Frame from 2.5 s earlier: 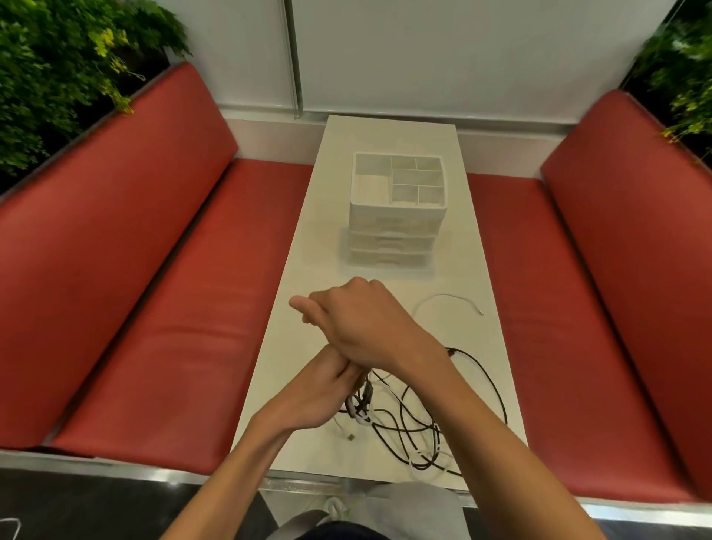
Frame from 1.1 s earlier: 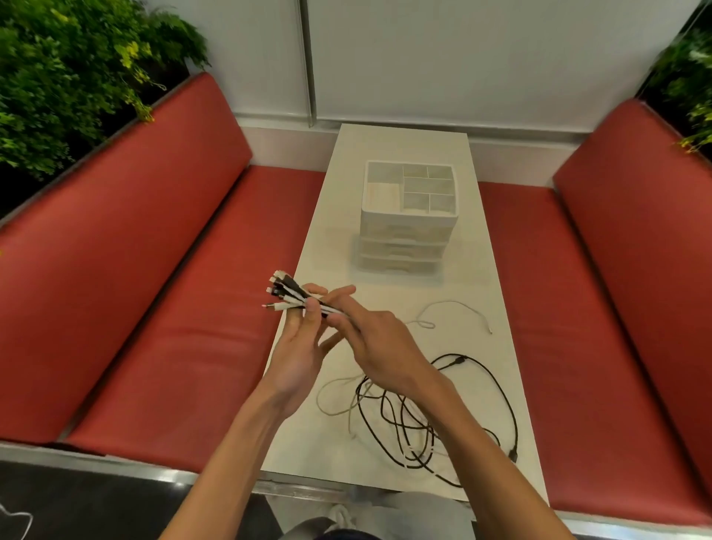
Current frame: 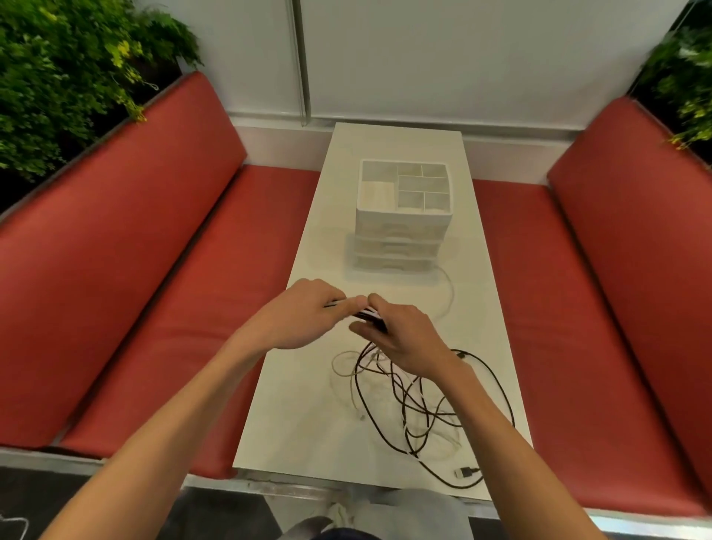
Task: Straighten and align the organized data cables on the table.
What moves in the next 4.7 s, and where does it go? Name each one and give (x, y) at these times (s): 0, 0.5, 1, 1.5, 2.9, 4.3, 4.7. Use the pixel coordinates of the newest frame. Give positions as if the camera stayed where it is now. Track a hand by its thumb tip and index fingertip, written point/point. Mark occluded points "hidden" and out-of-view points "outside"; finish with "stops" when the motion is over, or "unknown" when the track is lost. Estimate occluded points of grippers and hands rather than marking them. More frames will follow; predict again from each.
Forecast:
bundle of black and white cables: (398, 379) (390, 336) (456, 297) (521, 307) (446, 369) (463, 366) (464, 363)
left hand: (365, 297)/(318, 318) (304, 254)/(285, 296) (322, 304)/(296, 331) (383, 331)/(353, 353) (337, 361)/(330, 395) (302, 364)/(308, 387) (299, 368)/(304, 389)
right hand: (354, 324)/(377, 322) (389, 354)/(396, 355) (514, 310)/(505, 307) (578, 297)/(599, 308) (499, 391)/(514, 364) (628, 315)/(638, 337) (638, 334)/(659, 330)

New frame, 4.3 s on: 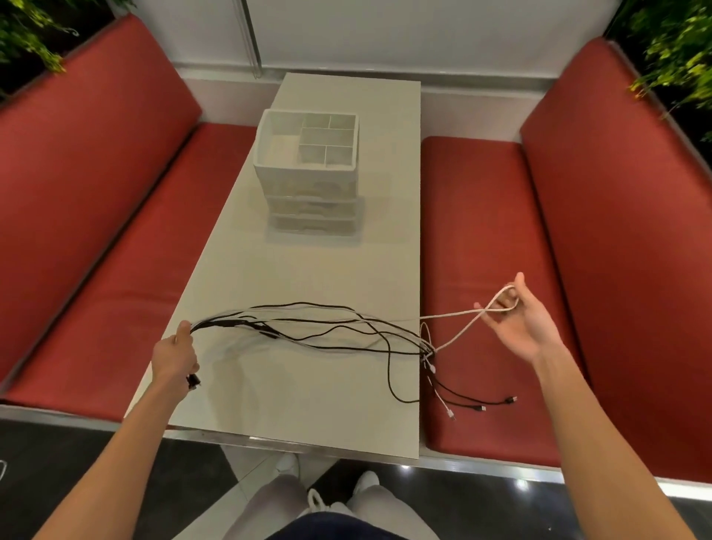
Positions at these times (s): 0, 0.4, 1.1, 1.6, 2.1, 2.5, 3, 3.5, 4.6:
bundle of black and white cables: (339, 326) (336, 323) (337, 320) (328, 321) (302, 323) (287, 332) (280, 352) (268, 322) (254, 326)
left hand: (186, 323)/(193, 345) (179, 326)/(188, 347) (184, 324)/(195, 343) (181, 317)/(178, 342) (171, 304)/(148, 331) (158, 355)/(158, 358) (152, 358)/(152, 347) (153, 349)/(151, 352) (148, 320)/(143, 318)
right hand: (511, 275)/(515, 298) (513, 294)/(528, 290) (544, 246)/(530, 243) (464, 341)/(459, 338) (189, 335)/(187, 297) (166, 354)/(186, 342) (160, 342)/(183, 346) (170, 332)/(163, 327) (155, 322)/(181, 317)

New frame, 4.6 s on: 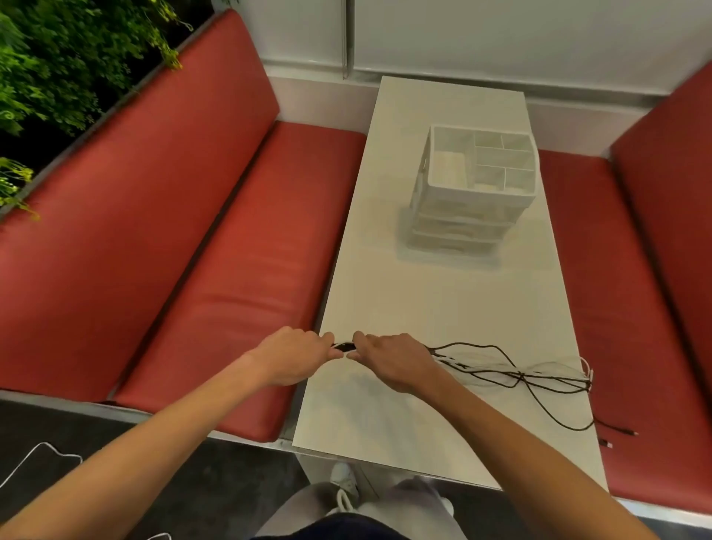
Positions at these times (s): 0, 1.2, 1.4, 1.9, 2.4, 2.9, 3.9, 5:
bundle of black and white cables: (462, 365) (456, 370) (461, 356) (465, 359) (464, 368) (456, 361) (448, 367) (445, 349)
left hand: (343, 350)/(325, 345) (330, 351)/(318, 348) (336, 363)/(331, 365) (333, 342)/(319, 344) (311, 344)/(311, 341) (324, 350)/(321, 346) (315, 348)/(301, 343) (341, 348)/(328, 336)
right hand: (350, 353)/(365, 347) (334, 346)/(341, 344) (344, 361)/(344, 348) (347, 346)/(359, 341) (332, 344)/(342, 362) (343, 354)/(341, 352) (335, 350)/(346, 365) (347, 344)/(362, 342)

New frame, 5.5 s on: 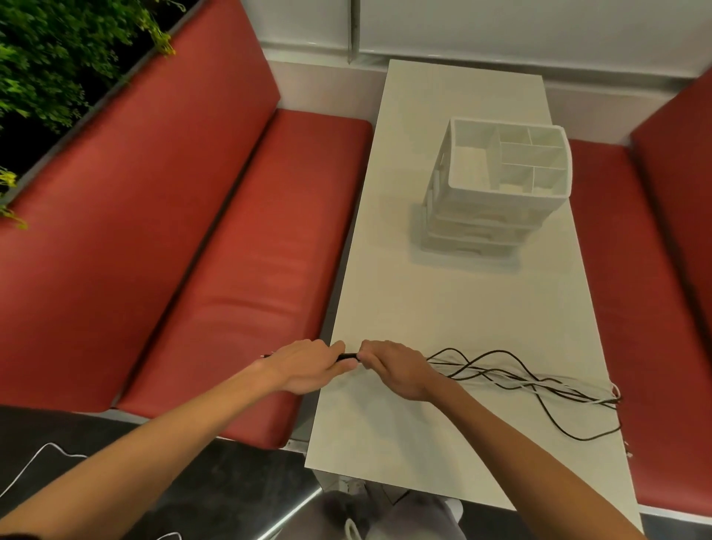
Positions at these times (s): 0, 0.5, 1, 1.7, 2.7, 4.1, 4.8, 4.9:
bundle of black and white cables: (467, 369) (474, 368) (463, 377) (466, 365) (463, 373) (462, 388) stops
left hand: (353, 361)/(329, 362) (345, 358)/(332, 349) (332, 353)/(318, 349) (375, 357)/(371, 352) (374, 352)/(362, 349) (406, 358)/(390, 352) (415, 380)/(416, 354) (435, 383)/(434, 371)
right hand: (362, 351)/(370, 366) (365, 373)/(379, 365) (372, 363)/(389, 361) (389, 356)/(409, 364) (390, 356)/(402, 360) (428, 364)/(434, 368) (435, 386)/(446, 388) (440, 387)/(448, 384)

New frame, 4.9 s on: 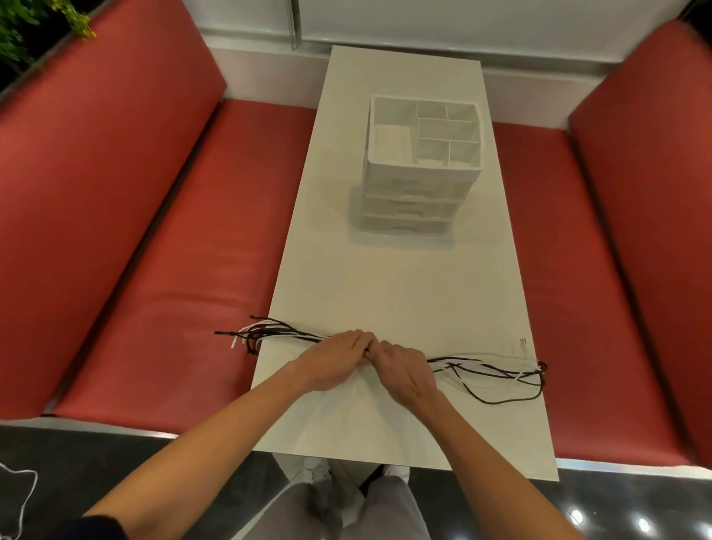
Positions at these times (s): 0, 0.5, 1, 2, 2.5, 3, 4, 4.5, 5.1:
bundle of black and white cables: (389, 355) (403, 347) (399, 358) (408, 348) (415, 358) (425, 361) (417, 362) (416, 365) (415, 350)
left hand: (365, 356)/(366, 344) (365, 348)/(359, 352) (351, 359)/(361, 357) (373, 373)/(385, 361) (393, 362)/(390, 361) (441, 365)/(428, 364) (429, 366)/(417, 356) (449, 381)/(444, 354) (435, 366)/(426, 360)
right hand: (372, 360)/(381, 356) (405, 350)/(412, 354) (404, 375)/(414, 371) (430, 363)/(423, 352) (438, 358)/(442, 359) (453, 360)/(462, 373) (458, 371)/(465, 367) (465, 378)/(471, 371) (475, 361)/(481, 362)

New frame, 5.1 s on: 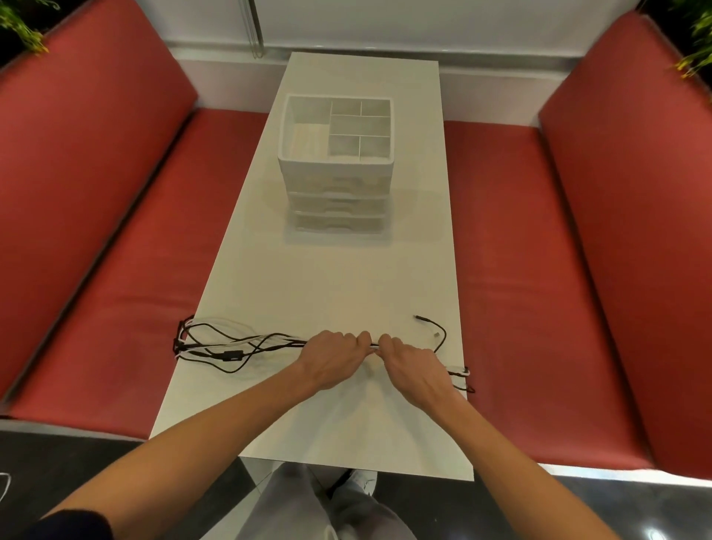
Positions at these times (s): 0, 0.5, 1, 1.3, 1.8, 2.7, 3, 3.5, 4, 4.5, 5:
bundle of black and white cables: (328, 346) (323, 337) (321, 354) (317, 332) (324, 341) (327, 343) (325, 353) (328, 343) (322, 349) (330, 356) (349, 351)
left hand: (351, 362)/(341, 357) (353, 341)/(333, 340) (363, 361)/(350, 352) (337, 334)/(328, 332) (391, 357)/(387, 343) (395, 335)/(380, 332) (393, 340)/(379, 340) (395, 345)/(382, 343) (386, 353)/(380, 350) (427, 382)/(429, 359) (444, 367)/(422, 366)
right hand: (387, 357)/(394, 357) (395, 352)/(405, 352) (394, 333)/(404, 334) (389, 356)/(399, 354) (409, 352)/(408, 344) (416, 352)/(435, 355) (407, 336)/(421, 336) (425, 347)/(436, 347) (427, 362)/(439, 365) (431, 369)/(437, 358) (461, 369)/(470, 376)

